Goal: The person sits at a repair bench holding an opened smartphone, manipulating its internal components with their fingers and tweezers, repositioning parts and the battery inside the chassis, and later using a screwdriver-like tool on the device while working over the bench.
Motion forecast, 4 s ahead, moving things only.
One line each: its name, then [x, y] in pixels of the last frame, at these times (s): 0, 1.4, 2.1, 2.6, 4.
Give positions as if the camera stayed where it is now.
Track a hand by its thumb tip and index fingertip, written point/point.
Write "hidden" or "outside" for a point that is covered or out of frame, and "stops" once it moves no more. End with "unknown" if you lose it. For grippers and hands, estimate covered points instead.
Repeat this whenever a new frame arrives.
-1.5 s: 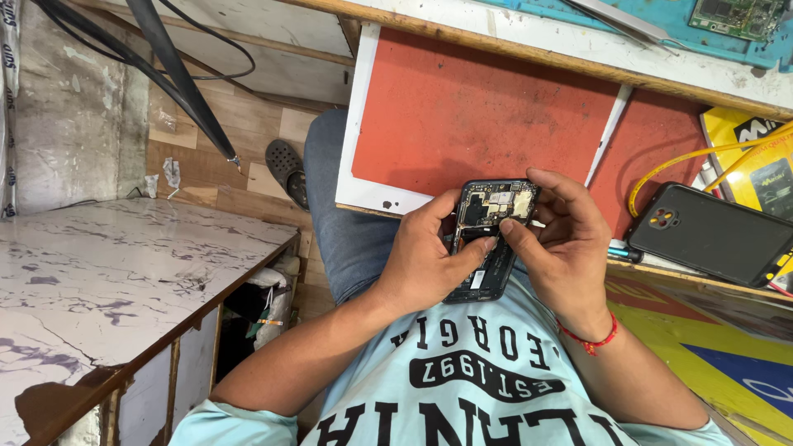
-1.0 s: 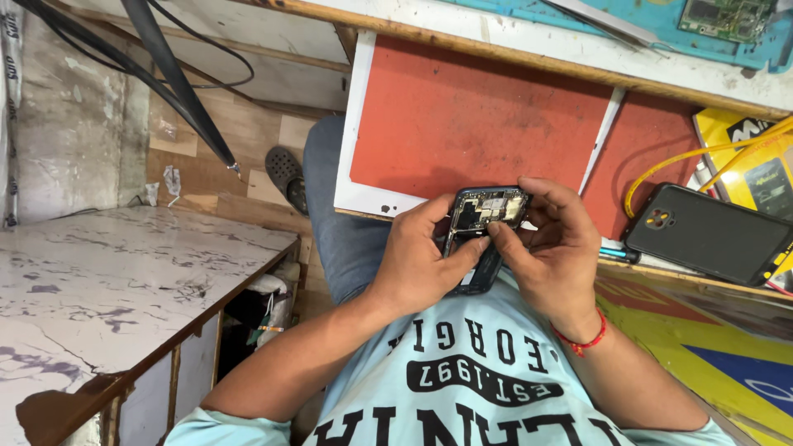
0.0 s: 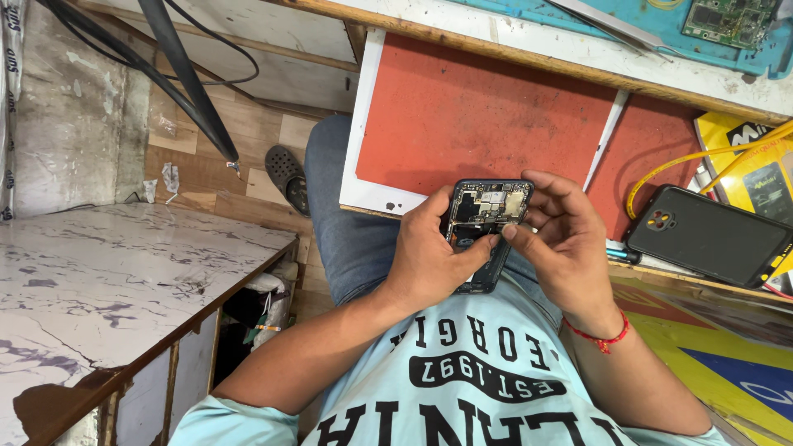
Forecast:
left hand: [494, 238]/[482, 202] [489, 239]/[482, 205] [490, 244]/[480, 206] [495, 250]/[486, 210] [490, 213]/[479, 177]
right hand: [510, 230]/[526, 176] [501, 224]/[519, 179] [529, 221]/[522, 197] [529, 223]/[527, 200] [499, 248]/[497, 194]

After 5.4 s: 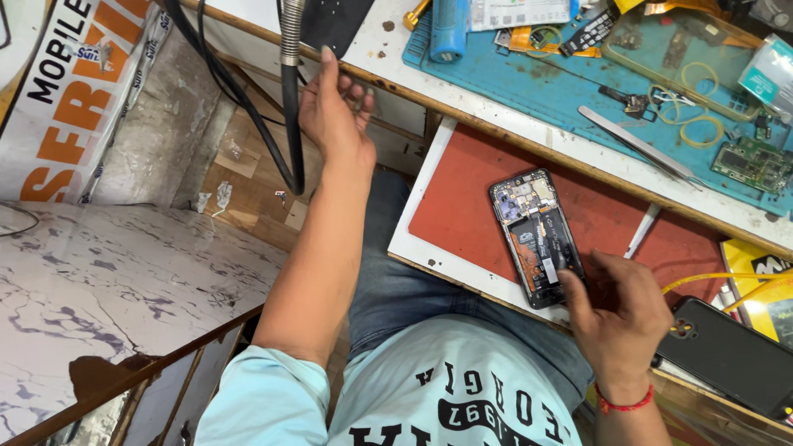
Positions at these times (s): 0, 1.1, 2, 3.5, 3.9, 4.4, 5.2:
dark gray phone back cover: [335, 20] [340, 32] [354, 52] [501, 164] [524, 132] [553, 122] [561, 115]
metal tweezers: [637, 144] [637, 144] [637, 144] [637, 144] [658, 148] [721, 130] [737, 122]
black motherboard cover plate: hidden hidden [354, 22] [533, 138] [562, 112] [591, 104] [601, 91]
small phone camera module: hidden hidden [359, 32] [517, 166] [540, 135] [568, 123] [581, 111]
left hand: [323, 45]/[331, 66] [316, 34]/[330, 58] [344, 83]/[346, 88] [432, 193]/[435, 187] [453, 151]/[453, 148] [487, 140]/[485, 137] [466, 136]/[471, 146]
right hand: [565, 272]/[597, 256] [559, 273]/[584, 257] [560, 272]/[586, 256] [590, 233]/[630, 204] [653, 163]/[667, 152] [738, 187]/[743, 184] [589, 137]/[618, 99]

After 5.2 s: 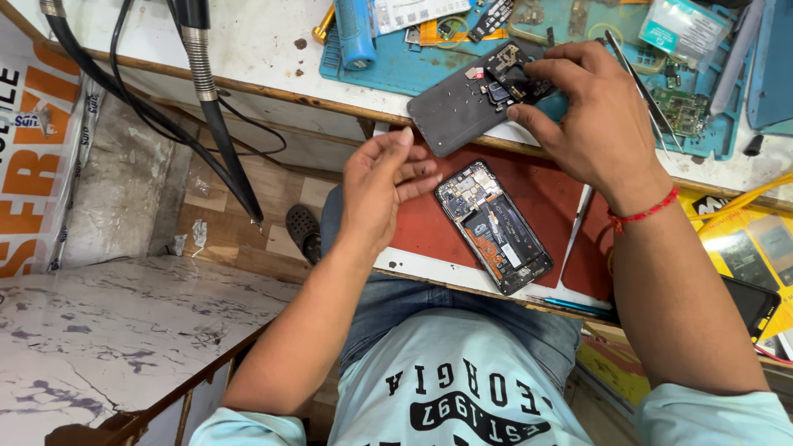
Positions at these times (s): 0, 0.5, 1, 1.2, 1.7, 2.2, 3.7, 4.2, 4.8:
black motherboard cover plate: [515, 69] [518, 66] [567, 42] [604, 91] [587, 122] hidden [587, 122] stops
small phone camera module: [499, 93] [499, 93] [499, 93] [499, 93] [499, 93] [501, 92] [529, 155] [509, 263] [510, 263]
left hand: [402, 136]/[412, 143] [423, 195]/[419, 182] [418, 195]/[414, 181] [415, 203]/[412, 187] [421, 213]/[418, 196] [428, 213]/[425, 198] [444, 207]/[444, 194] [489, 261]/[489, 229] [492, 256]/[489, 227]
right hand: [517, 115]/[535, 74] [534, 93]/[544, 81] [607, 64]/[602, 57] [645, 113]/[640, 104] [594, 156]/[608, 141] [517, 111]/[500, 75] [534, 157]/[546, 161] [509, 273]/[516, 280] [503, 270]/[511, 278]

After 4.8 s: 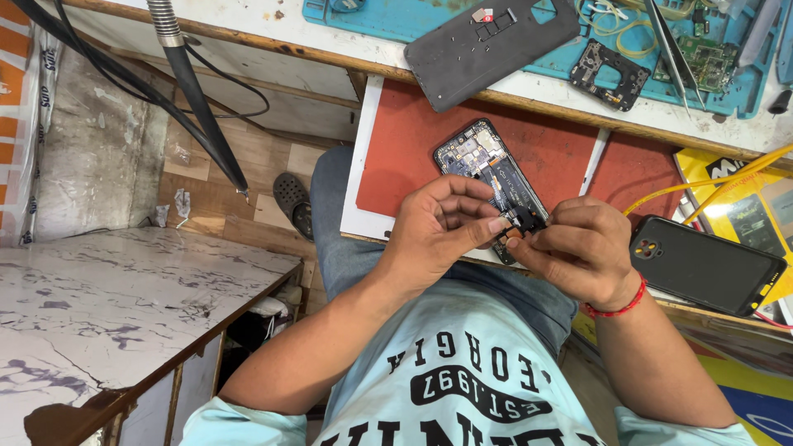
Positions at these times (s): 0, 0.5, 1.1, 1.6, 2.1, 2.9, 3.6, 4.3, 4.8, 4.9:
small phone camera module: [513, 232] [504, 225] [505, 205] [484, 195] [461, 170] [496, 150] [490, 151] [486, 179] [498, 237] [503, 238]
left hand: [494, 224]/[490, 194] [486, 212]/[484, 192] [485, 211]/[487, 186] [468, 203]/[469, 181] [451, 174]/[445, 152] [445, 164]/[438, 145] [455, 197]/[452, 173] [481, 194]/[479, 160] [472, 255]/[489, 262] [473, 257]/[490, 264]
right hand: [505, 239]/[513, 247] [508, 235]/[507, 239] [525, 208]/[518, 190] [509, 218]/[530, 181] [511, 233]/[540, 190] [510, 150]/[518, 122] [504, 147]/[511, 121] [505, 193]/[518, 159] [513, 242]/[536, 236] [510, 249]/[527, 247]

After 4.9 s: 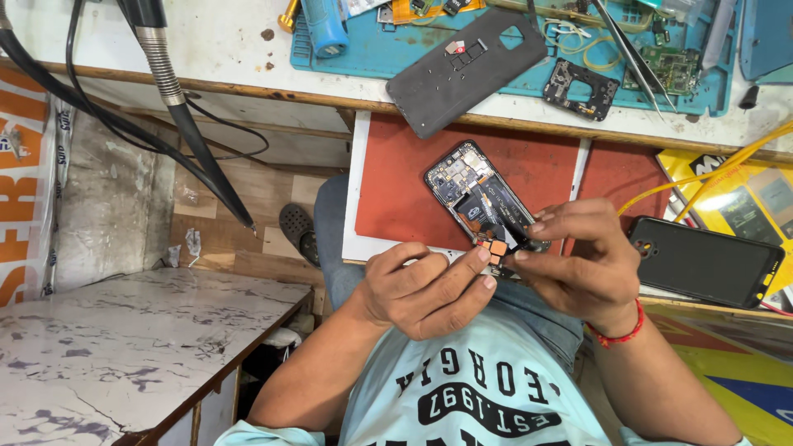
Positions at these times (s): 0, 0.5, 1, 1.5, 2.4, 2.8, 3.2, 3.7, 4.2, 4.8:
opened smartphone: [482, 203] [482, 203] [482, 203] [490, 205] [478, 271] [484, 284] [483, 287] [485, 290] stops
small phone camera module: [497, 251] [500, 238] [547, 193] [538, 192] [532, 252] [497, 242] [494, 242] [486, 246] [489, 248] [491, 250]
left hand: [470, 273]/[487, 279] [491, 251]/[489, 240] [438, 228]/[427, 211] [465, 216]/[442, 197] [462, 284]/[447, 233] [473, 292]/[468, 243] [471, 294]/[470, 240] [474, 294]/[474, 244] stops
right hand: [508, 262]/[522, 258] [508, 255]/[512, 234] [562, 200]/[572, 174] [551, 195]/[561, 179] [547, 256]/[548, 235] [513, 243]/[514, 227] [509, 244]/[503, 229] [503, 245]/[488, 229] [498, 265]/[489, 233] [500, 265]/[496, 232]

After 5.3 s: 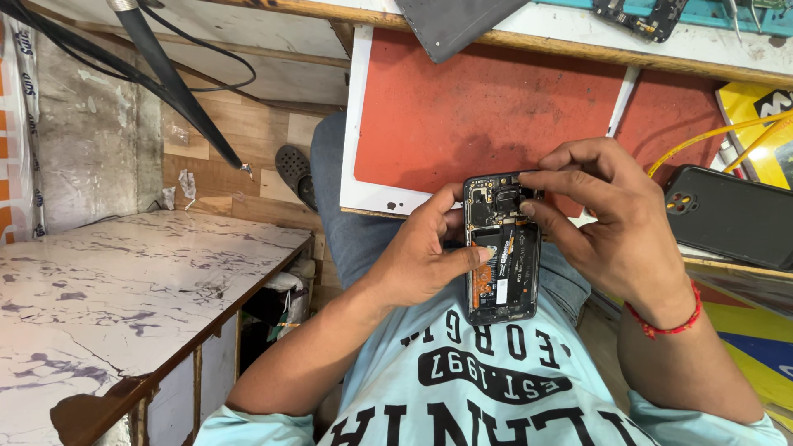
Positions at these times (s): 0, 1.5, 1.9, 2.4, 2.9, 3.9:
small phone camera module: [509, 201] [511, 203] [511, 208] [516, 213] [538, 232] [529, 206]
left hand: [487, 254]/[489, 195] [488, 258]/[491, 198] [487, 260]/[492, 203] [492, 265]/[500, 209] [492, 259]/[497, 201] [492, 252]/[500, 199]
right hand: [529, 210]/[528, 176] [539, 209]/[536, 181] [533, 221]/[540, 169] [521, 236]/[532, 205] [540, 243]/[552, 248] [545, 216]/[547, 191]

